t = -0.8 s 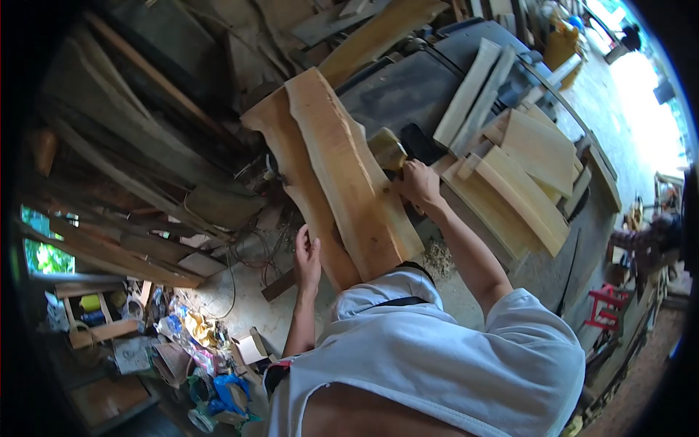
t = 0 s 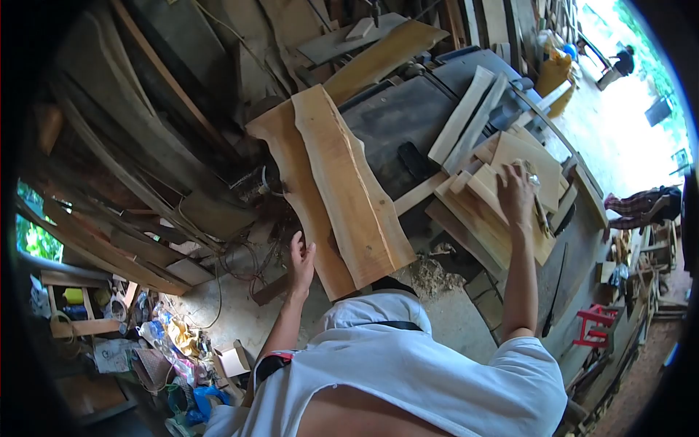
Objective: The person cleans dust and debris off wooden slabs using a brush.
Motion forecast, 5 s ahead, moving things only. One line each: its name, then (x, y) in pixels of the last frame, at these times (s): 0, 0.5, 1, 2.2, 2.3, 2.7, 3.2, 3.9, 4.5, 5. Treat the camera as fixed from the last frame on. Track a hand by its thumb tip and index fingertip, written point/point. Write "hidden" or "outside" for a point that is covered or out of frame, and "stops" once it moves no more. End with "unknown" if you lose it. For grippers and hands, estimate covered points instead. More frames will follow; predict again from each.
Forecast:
wide yellowish live-edge wooden slab: (382, 60) (382, 60) (379, 62) (424, 22) (423, 29) (320, 188) (316, 216) (333, 221) (342, 196) (353, 192)
left hand: (311, 244)/(301, 232) (308, 241)/(298, 234) (313, 235)/(302, 233) (312, 230)/(299, 224) (305, 227)/(290, 219) (213, 277)/(233, 252) (253, 295)/(262, 280) (270, 308)/(286, 290) (321, 284)/(333, 279) (312, 317)/(321, 314)
right hand: (500, 177)/(504, 166) (386, 115)/(384, 117) (386, 62)/(389, 67) (450, 17)/(449, 17) (468, 23)/(463, 23) (403, 144)/(396, 142) (359, 211)/(362, 205) (357, 262)/(367, 233) (377, 253)/(387, 232) (395, 276)/(410, 259)

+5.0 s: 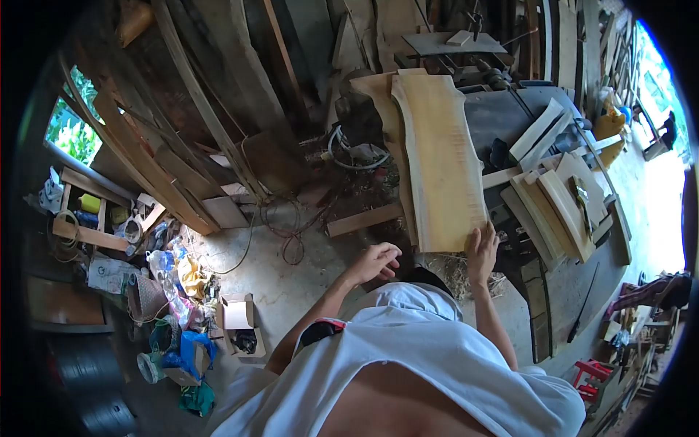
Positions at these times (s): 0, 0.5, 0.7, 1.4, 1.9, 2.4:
pair of narrow pale wood strips: (542, 133) (542, 133) (542, 133) (543, 125) (544, 125) (523, 109)
left hand: (395, 252)/(400, 255) (396, 246)/(400, 245) (398, 230)/(403, 230) (405, 199)/(407, 201) (401, 189)/(402, 189) (409, 187)/(406, 186)
right hand: (477, 232)/(490, 222) (488, 212)/(494, 201) (485, 189)/(490, 175) (525, 134)/(546, 133) (525, 129)/(549, 128) (501, 96)/(527, 107)

